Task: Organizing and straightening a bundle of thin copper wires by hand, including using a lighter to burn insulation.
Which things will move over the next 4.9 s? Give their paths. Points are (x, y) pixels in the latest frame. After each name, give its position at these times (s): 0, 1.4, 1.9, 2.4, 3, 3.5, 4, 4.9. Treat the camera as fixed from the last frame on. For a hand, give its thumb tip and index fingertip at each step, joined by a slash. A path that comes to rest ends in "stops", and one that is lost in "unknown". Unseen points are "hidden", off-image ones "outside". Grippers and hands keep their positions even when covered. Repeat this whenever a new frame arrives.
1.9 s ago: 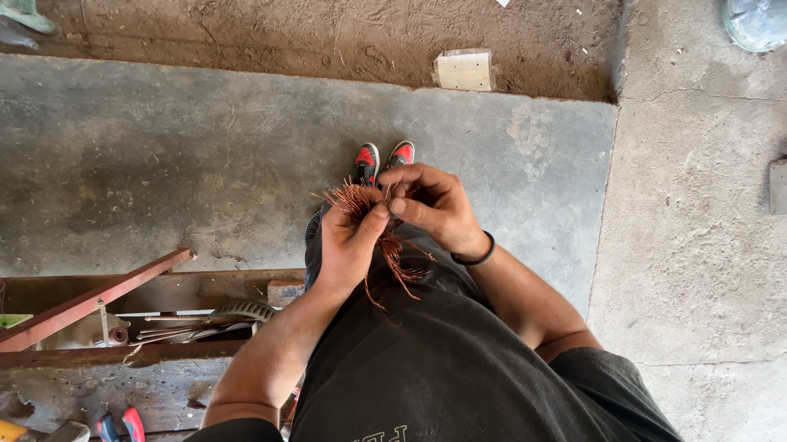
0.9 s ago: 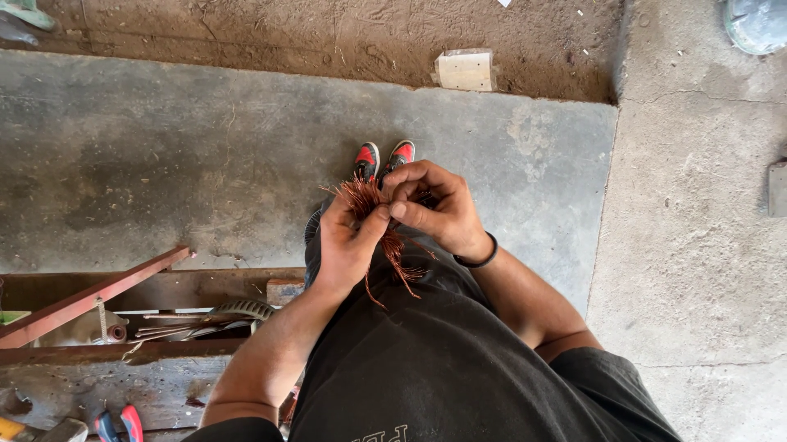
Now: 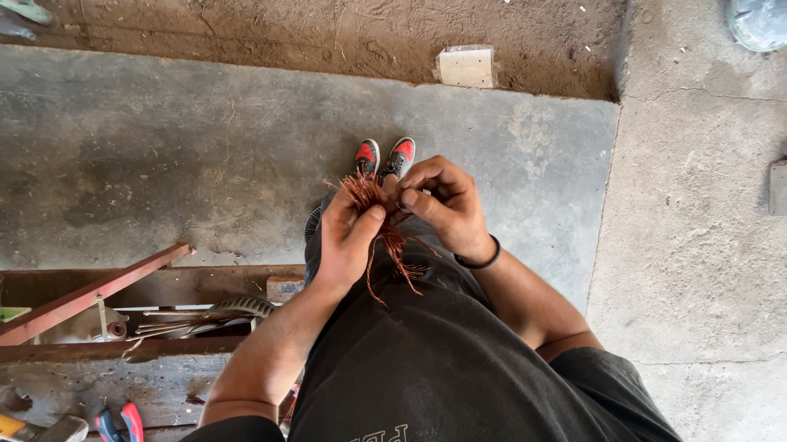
bundle of thin copper wires: (378, 223) (381, 227) (378, 225) (380, 219) (377, 225) (386, 224) (389, 229) (375, 249)
left hand: (386, 210)/(389, 196) (388, 206)/(393, 202) (395, 209)/(386, 203) (397, 209)/(401, 203) (402, 218)/(410, 220) (400, 233)/(417, 226) (406, 236)/(417, 230) (401, 230)/(402, 229)
right hand: (402, 196)/(402, 185) (392, 205)/(394, 202) (409, 203)/(411, 198) (419, 205)/(437, 180) (433, 213)/(438, 241) (437, 225)/(446, 261) (438, 218)/(444, 258) (428, 235)/(437, 244)

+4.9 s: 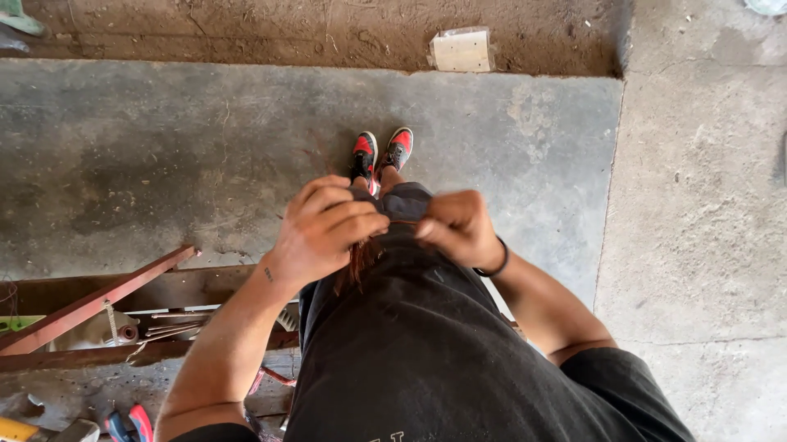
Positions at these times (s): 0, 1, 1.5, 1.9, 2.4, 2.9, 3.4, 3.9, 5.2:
bundle of thin copper wires: (362, 241) (384, 218) (381, 219) (382, 221) (382, 227) (382, 229) (378, 227) (378, 225) (372, 230)
left hand: (385, 220)/(387, 219) (397, 213)/(385, 215) (388, 207)/(384, 212) (383, 205)/(386, 204) (385, 220)/(391, 218) (389, 218)/(394, 220) (384, 217)/(385, 214) (392, 214)/(390, 207) (373, 207)/(372, 205)
right hand: (415, 224)/(426, 233) (396, 203)/(403, 201) (392, 197)/(402, 195) (393, 197)/(401, 195) (391, 216)/(400, 199) (394, 208)/(399, 196) (398, 202)/(398, 198) (391, 201)/(395, 198) (384, 198)/(388, 198)

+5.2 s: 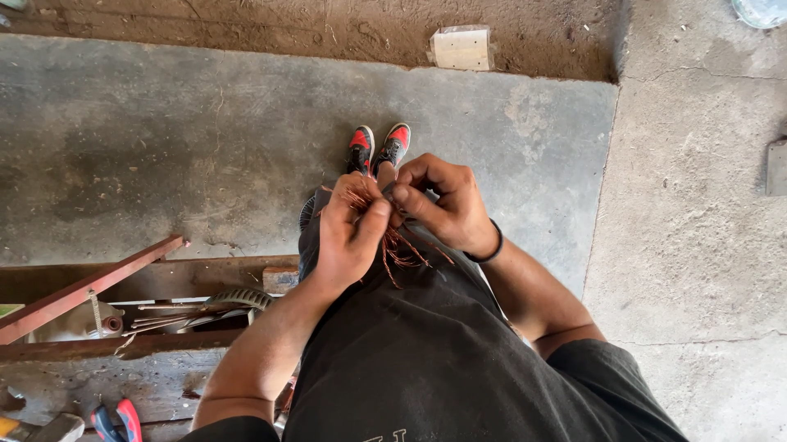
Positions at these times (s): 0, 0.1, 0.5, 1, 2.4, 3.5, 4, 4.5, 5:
left hand: (381, 202)/(379, 199) (392, 206)/(383, 202) (390, 213)/(394, 211) (377, 206)/(376, 198) (371, 203)/(371, 198) (371, 202)/(370, 195) (374, 205)/(374, 199) (380, 205)/(380, 197) (384, 202)/(377, 186)
right hand: (392, 193)/(396, 193) (398, 188)/(401, 184) (398, 192)/(394, 185) (459, 159)/(415, 148) (401, 190)/(404, 177) (401, 202)/(408, 182) (394, 207)/(396, 196) (385, 198)/(374, 161) (386, 207)/(382, 177)

